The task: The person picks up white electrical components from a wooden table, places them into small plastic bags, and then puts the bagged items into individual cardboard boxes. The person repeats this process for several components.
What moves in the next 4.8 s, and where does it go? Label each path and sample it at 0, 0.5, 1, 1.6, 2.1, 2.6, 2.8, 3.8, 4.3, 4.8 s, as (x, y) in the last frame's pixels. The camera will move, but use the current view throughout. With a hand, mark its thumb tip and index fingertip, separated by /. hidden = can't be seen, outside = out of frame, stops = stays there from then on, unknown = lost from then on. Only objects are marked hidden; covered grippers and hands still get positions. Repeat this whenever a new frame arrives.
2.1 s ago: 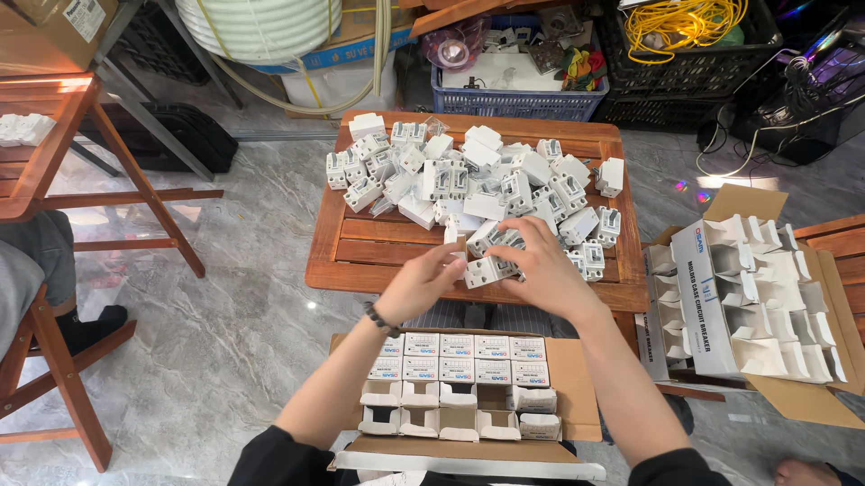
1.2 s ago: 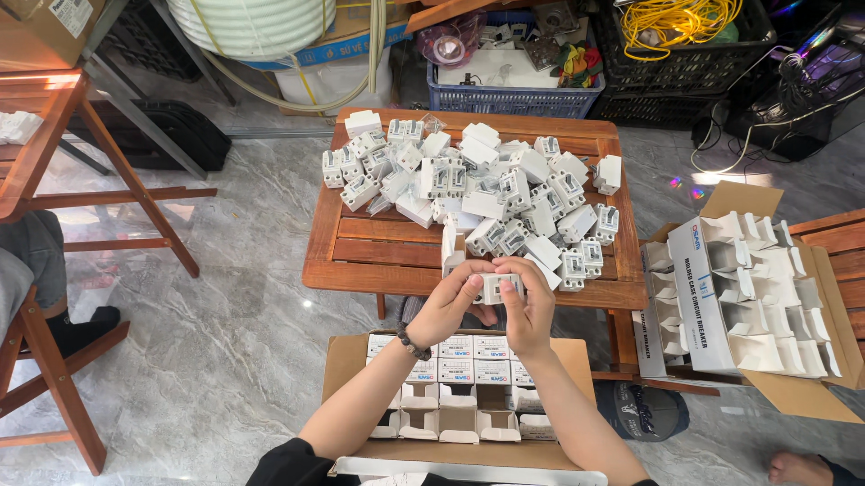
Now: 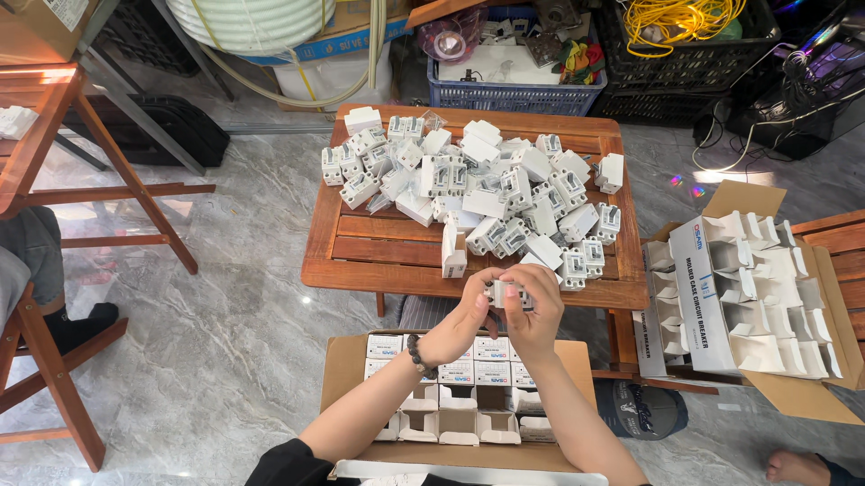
white circuit breaker: (507, 294) (484, 285) (491, 284) (487, 299) (489, 295) (489, 292) (488, 290) (480, 285) stops
left hand: (479, 293)/(503, 273) (508, 300)/(480, 257) (474, 296)/(473, 251) (484, 314)/(487, 273) (485, 309)/(486, 276) (487, 307)/(485, 274) (485, 305)/(484, 272) (476, 300)/(474, 265) (478, 299)/(466, 254) (484, 304)/(474, 265)
right hand: (507, 284)/(500, 280) (520, 313)/(502, 257) (469, 320)/(506, 255) (477, 313)/(489, 281) (498, 299)/(494, 273) (499, 304)/(510, 277) (492, 316)/(507, 287) (507, 291)/(512, 291) (523, 287)/(521, 290) (515, 287)/(509, 292)

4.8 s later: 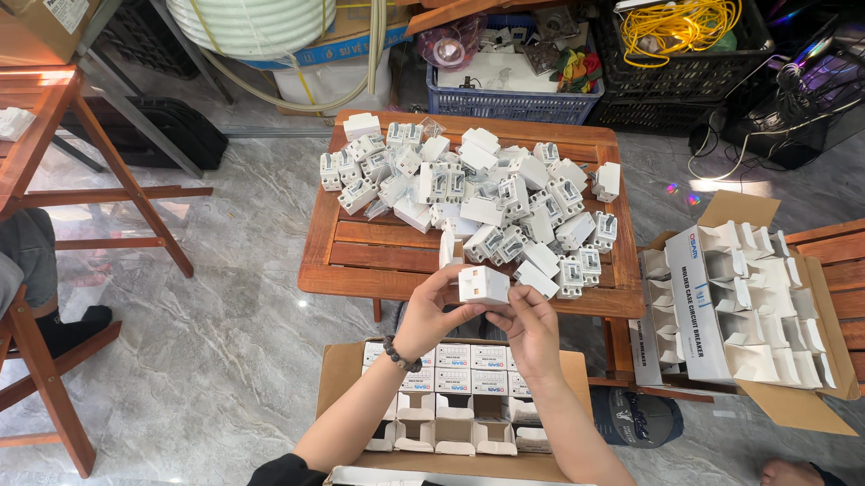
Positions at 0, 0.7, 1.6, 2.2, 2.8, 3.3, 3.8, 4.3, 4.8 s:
white circuit breaker: (484, 285) (490, 293) (468, 268) (468, 246) (464, 247) (467, 247) (466, 249) (445, 262) (451, 264)
small white cardboard box: (450, 250) (450, 250) (450, 250) (450, 267) (450, 279) stops
left hand: (485, 307)/(475, 268) (486, 309)/(485, 272) (468, 290)/(453, 255) (457, 251)/(455, 241) (463, 250)/(455, 231) (465, 243)/(459, 228) (468, 245)/(458, 230) (458, 270)/(441, 247) (458, 274)/(443, 252)
right hand: (516, 290)/(509, 296) (505, 292)/(494, 290) (516, 273)/(480, 277) (454, 262)/(455, 251) (458, 283)/(456, 283) (442, 279)/(461, 259) (449, 273)/(453, 268) (447, 284)/(467, 254) (445, 286)/(464, 260)

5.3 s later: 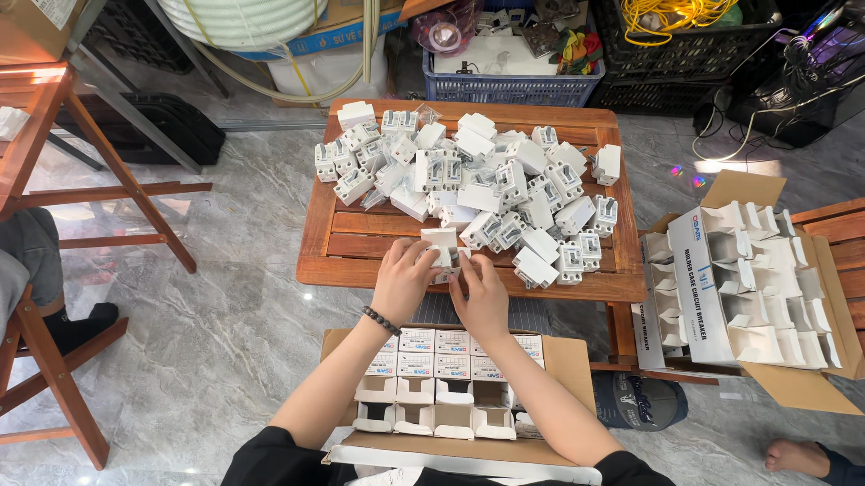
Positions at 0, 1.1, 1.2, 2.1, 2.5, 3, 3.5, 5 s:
small white cardboard box: (445, 262) (449, 258) (449, 259) (455, 258) (457, 260) (460, 246) stops
small clear plastic bag: (373, 198) (373, 198) (373, 198) (369, 199) (367, 199) (437, 223) (474, 253) (494, 269)
left hand: (440, 267)/(436, 255) (442, 269)/(445, 260) (440, 269)/(445, 259) (405, 219)/(407, 210) (375, 215)/(375, 206) (424, 217)/(420, 207) (469, 249)/(464, 217) (486, 276)/(498, 276)
right hand: (452, 276)/(460, 253) (449, 280)/(448, 241) (448, 279)/(448, 241) (460, 276)/(464, 255) (468, 279)/(476, 241) (473, 255)/(472, 239) (489, 270)/(486, 272) (513, 261)/(503, 261)

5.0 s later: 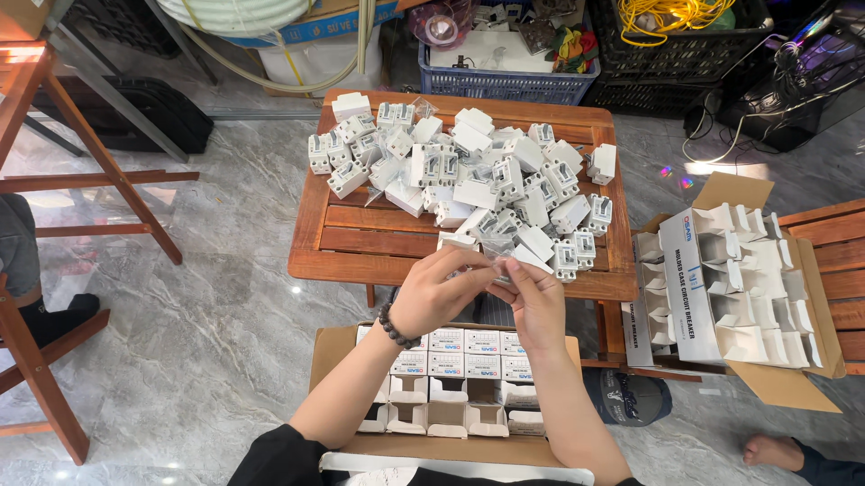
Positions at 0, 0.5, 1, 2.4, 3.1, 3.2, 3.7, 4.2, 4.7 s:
small white cardboard box: (457, 244) (457, 244) (457, 244) (457, 244) (457, 244) (457, 244) (470, 263) (474, 256) (478, 255)
small clear plastic bag: (497, 271) (500, 272) (494, 263) (488, 271) (483, 269) (488, 268) (470, 253) hidden hidden
left hand: (486, 277)/(499, 278) (489, 279)/(494, 276) (486, 273)/(487, 264) (482, 267)/(485, 260) (483, 273)/(485, 257) (477, 267)/(480, 255) (461, 249)/(457, 244) (463, 261)/(468, 252) (463, 266)/(476, 249)
right hand: (512, 262)/(502, 261) (510, 263)/(502, 258) (507, 271)/(495, 262) (503, 272)/(490, 261) (491, 273)/(490, 260) (506, 267)/(489, 253) (481, 262)/(474, 254) (481, 270)/(478, 253) (481, 271)/(476, 252)

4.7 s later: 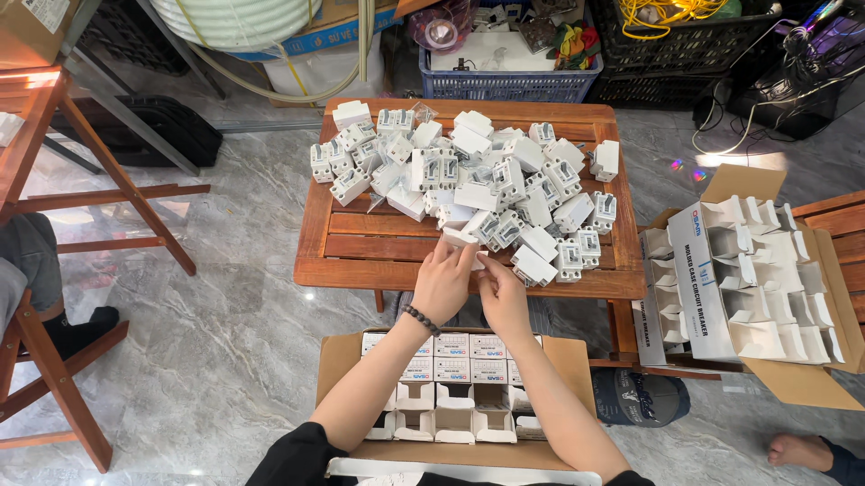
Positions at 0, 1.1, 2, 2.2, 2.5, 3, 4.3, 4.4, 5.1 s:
left hand: (464, 267)/(476, 250) (445, 263)/(455, 240) (446, 272)/(452, 268) (446, 272)/(451, 268) (446, 271)/(450, 268) (449, 274)/(450, 274) (446, 264)/(445, 249) (446, 260)/(443, 238) (457, 274)/(459, 249)

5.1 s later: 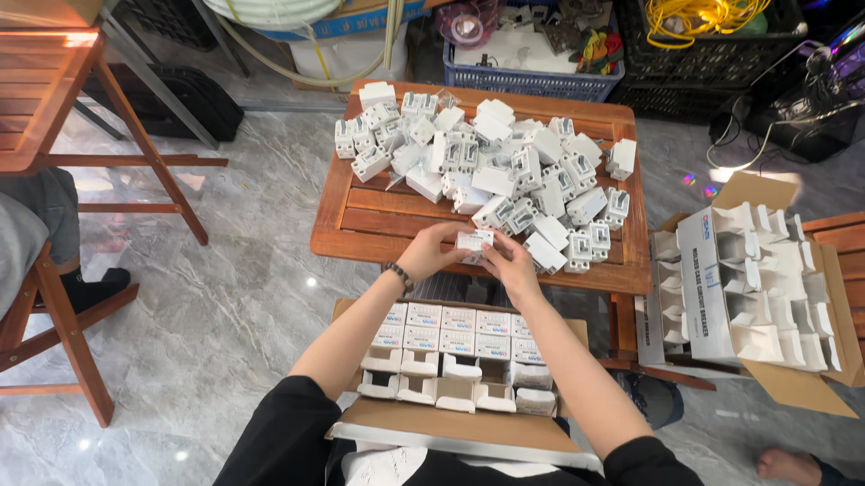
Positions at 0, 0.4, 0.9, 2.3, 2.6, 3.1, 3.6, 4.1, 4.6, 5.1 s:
small white cardboard box: (474, 246) (484, 254) (490, 361) (487, 369) stops
small white cardboard box: (532, 375) (532, 375) (533, 386) (496, 290) (478, 244) (475, 237) (478, 228) stops
white circuit breaker: (519, 216) (519, 216) (519, 216) (519, 216) (519, 216) (519, 216) (519, 216) (522, 208) (507, 190) (500, 208)
left hand: (471, 252)/(475, 229) (479, 273)/(481, 243) (474, 367)/(477, 338) (494, 306)/(502, 263) (463, 258)/(469, 226) (438, 216)/(445, 186) (480, 192)/(479, 168) (475, 181)/(475, 155) (491, 193)/(490, 159) (484, 222)/(486, 189)
right hand: (481, 243)/(487, 228) (507, 262)/(507, 244) (525, 368)/(520, 351) (502, 311)/(495, 296) (488, 258)/(487, 225) (480, 242)/(514, 193) (488, 190)/(502, 178) (517, 201)/(526, 186) (520, 196)/(523, 174) (485, 204)/(504, 181)

